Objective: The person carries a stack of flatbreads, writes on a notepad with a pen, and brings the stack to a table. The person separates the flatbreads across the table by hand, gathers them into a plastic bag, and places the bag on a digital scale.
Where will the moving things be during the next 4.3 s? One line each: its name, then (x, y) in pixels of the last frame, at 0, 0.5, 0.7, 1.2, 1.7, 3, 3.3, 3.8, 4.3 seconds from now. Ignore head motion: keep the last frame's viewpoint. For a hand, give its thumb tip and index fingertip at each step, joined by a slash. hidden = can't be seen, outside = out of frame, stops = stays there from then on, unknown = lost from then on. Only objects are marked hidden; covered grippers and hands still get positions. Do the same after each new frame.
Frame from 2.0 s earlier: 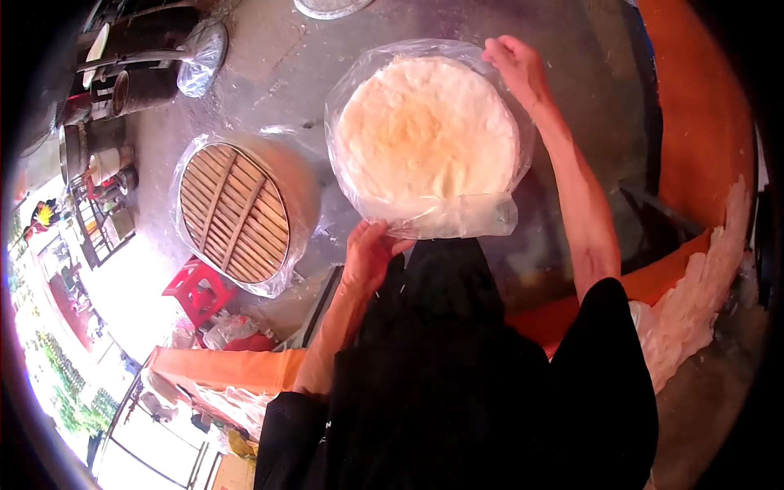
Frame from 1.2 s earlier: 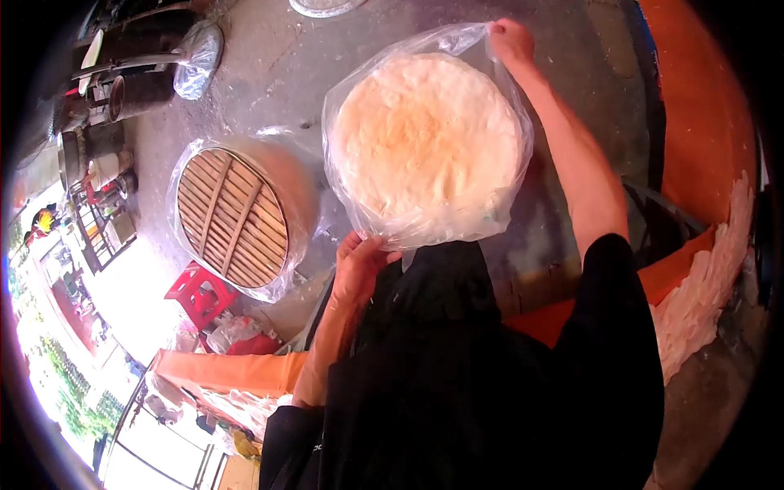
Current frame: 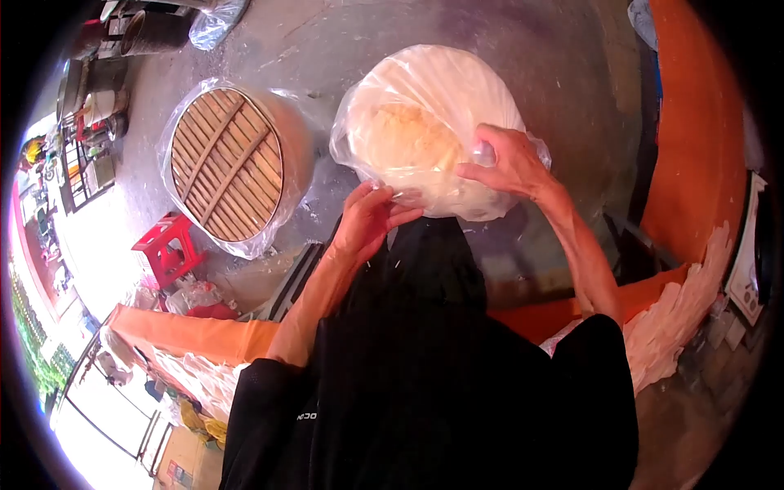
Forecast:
clear plastic bag of flatbreads: (435, 135) (419, 145) (405, 151) (402, 151) (377, 161) (148, 315) (126, 303) (112, 303) (83, 291)
small stack of round flatbreads: (429, 135) (413, 147) (397, 147) (392, 143) (368, 157) (158, 313) (134, 299) (118, 302) (88, 291)
left hand: (391, 190)/(402, 180) (381, 198)/(390, 188) (386, 189)/(388, 180) (383, 169)/(388, 168) (345, 199)/(356, 204) (194, 274)/(192, 259) (176, 276)/(174, 261) (162, 288)/(158, 273) (130, 288)/(125, 278)
right hand: (462, 171)/(483, 151) (471, 140)/(502, 133) (446, 153)/(455, 148) (472, 144)/(480, 145) (422, 187)/(435, 192) unknown

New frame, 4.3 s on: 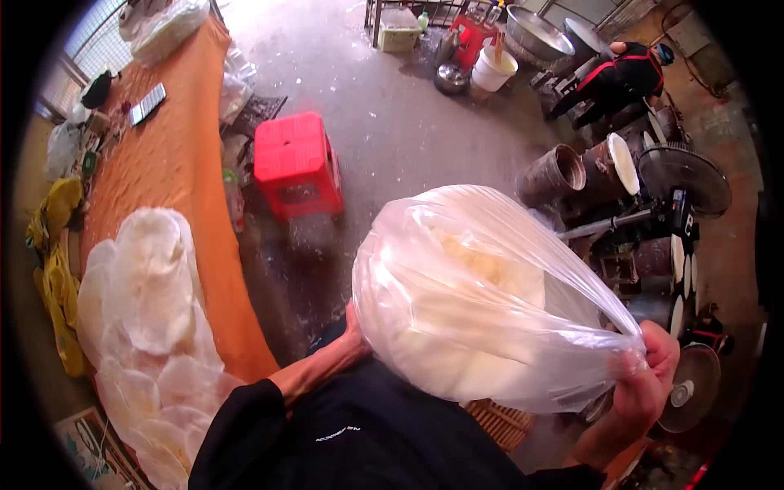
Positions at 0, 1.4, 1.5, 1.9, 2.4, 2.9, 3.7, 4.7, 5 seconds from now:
clear plastic bag of flatbreads: (484, 298) outside outside outside outside outside outside outside outside
small stack of round flatbreads: (463, 292) (436, 6) (432, 1) outside outside outside stops
left hand: (366, 290)/(387, 282) (387, 2)/(398, 5) outside/(396, 1) outside outside outside outside outside outside
right hand: (625, 357)/(628, 364) outside outside outside outside outside outside outside outside

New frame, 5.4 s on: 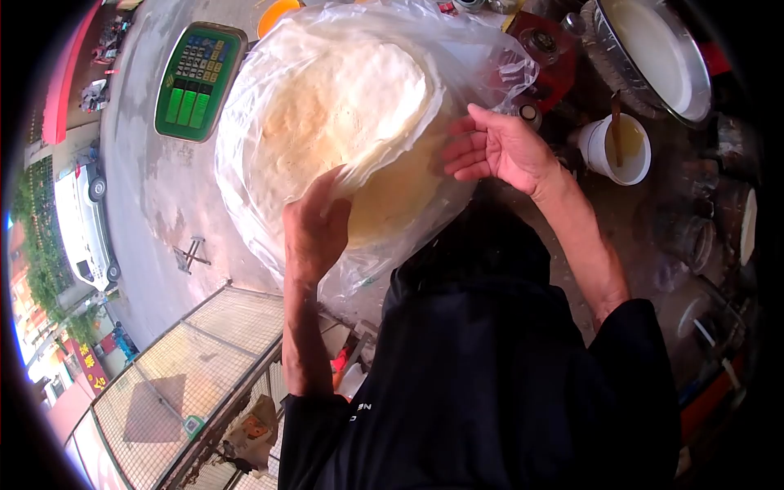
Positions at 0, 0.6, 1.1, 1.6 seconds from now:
small stack of round flatbreads: (343, 120) (347, 128) (334, 147) (627, 64)
left hand: (343, 201)/(340, 172) (357, 220)/(351, 188) (341, 278)/(284, 263) (362, 314)/(329, 310)
right hand: (474, 104)/(451, 135) (376, 107)/(366, 82) (290, 133)/(275, 84) unknown

